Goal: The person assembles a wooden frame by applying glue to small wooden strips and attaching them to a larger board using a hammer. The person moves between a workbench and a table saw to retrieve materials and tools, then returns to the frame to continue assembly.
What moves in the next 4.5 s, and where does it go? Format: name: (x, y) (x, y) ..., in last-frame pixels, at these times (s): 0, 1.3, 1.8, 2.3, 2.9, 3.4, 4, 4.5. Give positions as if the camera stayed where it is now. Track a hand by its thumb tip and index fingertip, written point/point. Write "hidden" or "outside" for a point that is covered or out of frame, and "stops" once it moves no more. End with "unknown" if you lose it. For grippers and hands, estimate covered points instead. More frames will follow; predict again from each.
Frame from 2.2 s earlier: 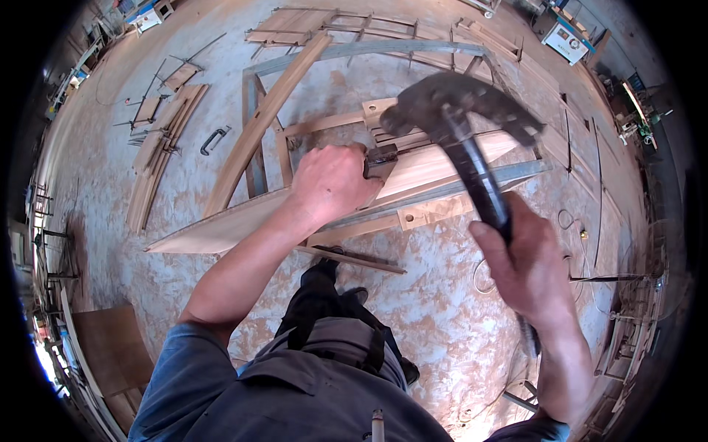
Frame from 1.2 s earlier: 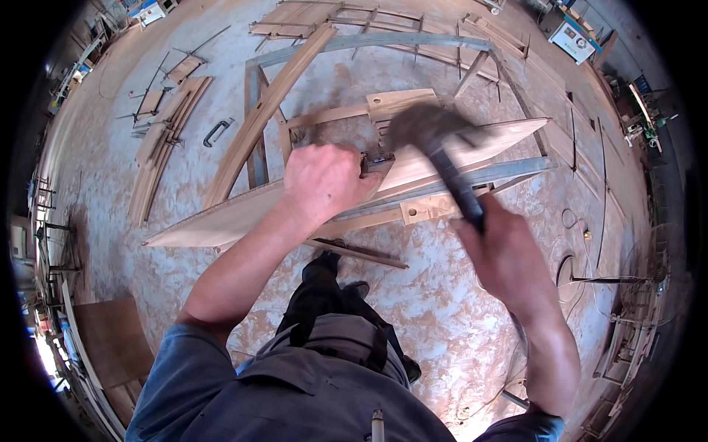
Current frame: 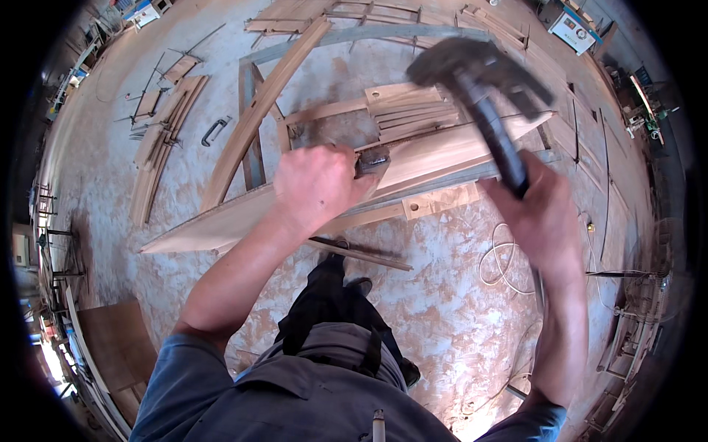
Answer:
black claw hammer: (496, 138) hidden hidden hidden (488, 108) (499, 109) (481, 161) (408, 185)
wide wooden panel with attached rail and crosspiece: (363, 182) hidden hidden hidden (358, 177) (361, 173) (366, 173) (373, 167)
long grooved wooden strip: (350, 253) (349, 268) (349, 267) (330, 306) (216, 176) (283, 115) (351, 117) (365, 119)
left hand: (372, 183)/(337, 169) (316, 262)/(318, 255) (319, 266)/(319, 262) (283, 335)/(276, 324) (166, 343)/(151, 327) (222, 187)/(215, 172) (283, 161)/(270, 138) (289, 165)/(275, 137)

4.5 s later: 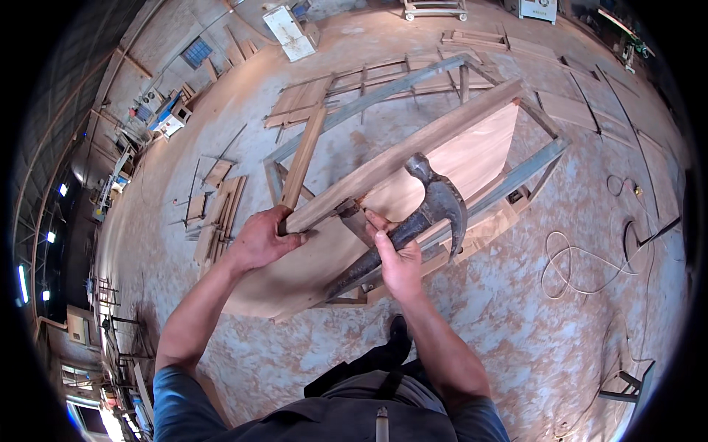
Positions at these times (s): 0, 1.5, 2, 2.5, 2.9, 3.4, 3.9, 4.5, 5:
black claw hammer: (404, 232) (388, 221) (397, 217) (374, 189) (371, 191) (452, 76) (510, 142) (496, 111) (508, 121)
wide wooden panel with attached rail and crosspiece: (371, 227) (363, 231) (368, 229) (364, 232) (363, 230) (362, 229) (382, 216) (406, 202) (420, 191)
long grooved wooden strip: (348, 191) (346, 187) (351, 190) (340, 200) (339, 202) (342, 202) (347, 200) (359, 195) (385, 171)
left hand: (304, 242)/(292, 223) (308, 238)/(287, 219) (314, 236)/(288, 233) (319, 233)/(293, 233) (320, 235)/(295, 235) (319, 236)/(296, 237) (309, 252)/(290, 239) (306, 263)/(280, 255) (360, 207)/(342, 178)
right hand: (380, 231)/(378, 228) (364, 225)/(368, 225) (374, 221)/(372, 215) (381, 208)/(404, 196) (376, 210)/(400, 200) (450, 102)/(469, 102) (507, 113)/(497, 119) (486, 103)/(481, 102) (501, 107)/(494, 107)

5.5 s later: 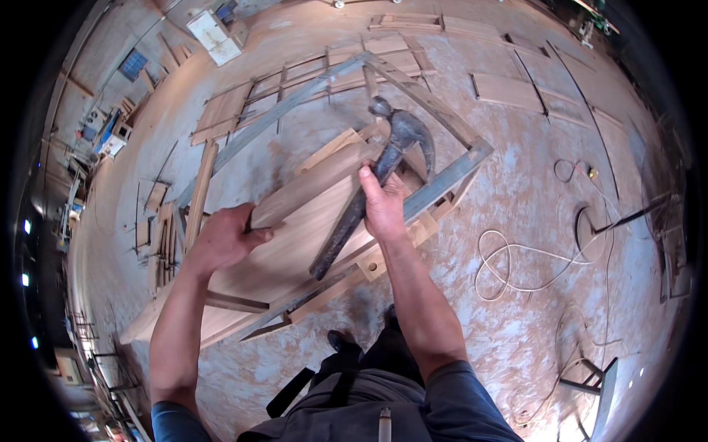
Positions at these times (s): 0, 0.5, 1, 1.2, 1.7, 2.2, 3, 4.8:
black claw hammer: (374, 179) (433, 193) (366, 182) (371, 197) (253, 274) (187, 286) (221, 297) (206, 311)
wide wooden panel with attached rail and crosspiece: (277, 260) (261, 273) (220, 310) (223, 315) (226, 316) (223, 318) (217, 324) (228, 318)
long grooved wooden strip: (254, 221) (231, 253) (200, 290) (199, 294) (204, 290) (204, 295) (200, 301) (212, 297)
left hand: (272, 235)/(252, 227) (280, 239)/(257, 231) (303, 242)/(285, 226) (233, 292)/(224, 252) (198, 319)/(192, 305) (200, 321)/(193, 302) (169, 345)/(165, 330) (176, 352)/(172, 324)
right hand: (362, 168)/(360, 164) (405, 196)/(406, 188) (363, 197)/(376, 194) (361, 205)/(380, 206) (250, 289)/(273, 277) (191, 309)/(207, 298) (222, 313)/(234, 300) (206, 325)/(219, 312)

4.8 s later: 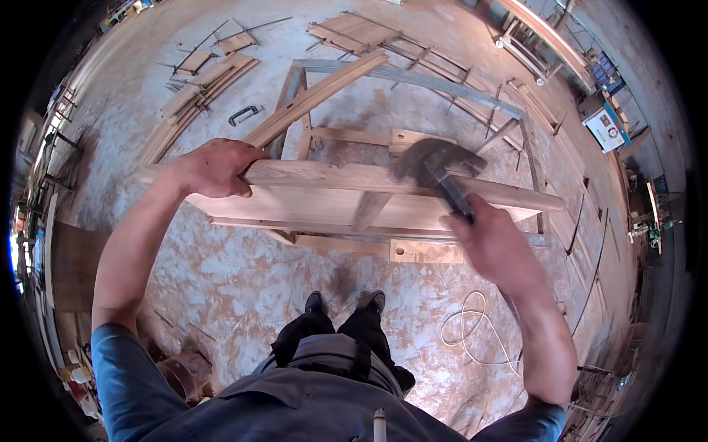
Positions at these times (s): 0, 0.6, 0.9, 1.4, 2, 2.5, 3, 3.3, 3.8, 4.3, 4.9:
black claw hammer: (459, 202) (462, 221) (486, 280) (503, 308) (487, 338) (456, 326) (463, 298) (468, 275) (464, 284) (458, 318) (443, 372)
wide wooden panel with attached rail and crosspiece: (368, 210) (371, 216) (374, 256) (352, 258) (348, 277) (344, 255) (343, 231) (343, 215) (343, 222) (385, 214) (410, 212)
long grooved wooden strip: (371, 178) (371, 186) (368, 244) (354, 301) (362, 351) (359, 324) (361, 303) (364, 285) (364, 289) (388, 271) (409, 265)
left hand: (244, 196)/(266, 161) (239, 203)/(244, 181) (233, 256)/(243, 234) (274, 308)/(285, 292) (331, 344)/(344, 321) (336, 320)/(346, 302) (345, 296)/(352, 275) (352, 277)/(357, 256) (349, 279)/(354, 258) (336, 292)/(342, 259) (388, 283)/(394, 253)
right hand: (453, 214)/(472, 213) (448, 236)/(460, 239) (472, 265)/(468, 249) (507, 281)/(503, 272) (492, 319)/(488, 318) (464, 302)/(460, 305) (472, 269)/(468, 273) (476, 249)/(472, 251) (470, 258)/(468, 259) (452, 308)/(450, 310) (435, 360)/(434, 367)

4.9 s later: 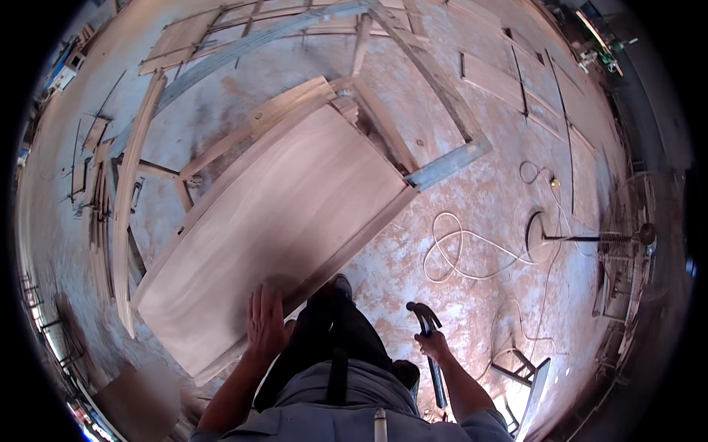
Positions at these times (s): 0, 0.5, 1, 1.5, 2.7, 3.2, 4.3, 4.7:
black claw hammer: (430, 345) (441, 319) (479, 219) (466, 224) (470, 221) (468, 225) (461, 202) (430, 155)
wide wooden panel with attached rail and crosspiece: (271, 232) (284, 218) (291, 206) (296, 206) (292, 211) (291, 214) (278, 221) (275, 224)
long grooved wooden strip: (304, 291) (320, 280) (327, 272) (329, 273) (327, 274) (325, 276) (314, 285) (312, 287)
left hand: (293, 322)/(278, 293) (325, 291)/(313, 256) (353, 255)/(341, 227) (347, 249)/(342, 225) (352, 246)/(343, 229) (353, 245)/(343, 230) (354, 251)/(345, 234) (356, 253)/(347, 236)
right hand: (414, 337)/(419, 343) (428, 311)/(432, 316) (476, 216)/(469, 221) (460, 209)/(457, 221) (463, 208)/(458, 220) (461, 214)/(458, 226) (456, 187)/(452, 202) (420, 133)/(417, 150)

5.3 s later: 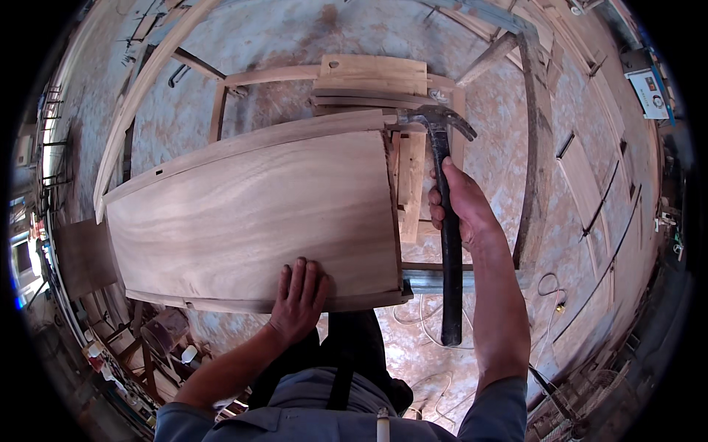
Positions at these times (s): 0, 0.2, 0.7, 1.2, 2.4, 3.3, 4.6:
black claw hammer: (448, 204) (466, 232) (441, 348) (497, 315) hidden hidden (522, 254)
wide wooden panel with attached rail and crosspiece: (257, 215) (263, 218) (268, 224) (259, 221) (213, 233) (200, 234) (237, 227)
long grooved wooden strip: (254, 305) (258, 306) (260, 306) (257, 304) (220, 294) (210, 301) (248, 301)
left hand: (317, 299)/(321, 278) (316, 298)/(319, 277) (314, 295)/(318, 274) (314, 292)/(317, 270) (327, 297)/(324, 270) (266, 307)/(257, 277) (265, 316)/(251, 285)
right hand: (449, 159)/(438, 179) (471, 197)/(457, 214) (444, 330)/(432, 338) (488, 310)/(487, 307) (531, 238)/(543, 239) (536, 241)/(549, 244) (518, 240)/(536, 238)

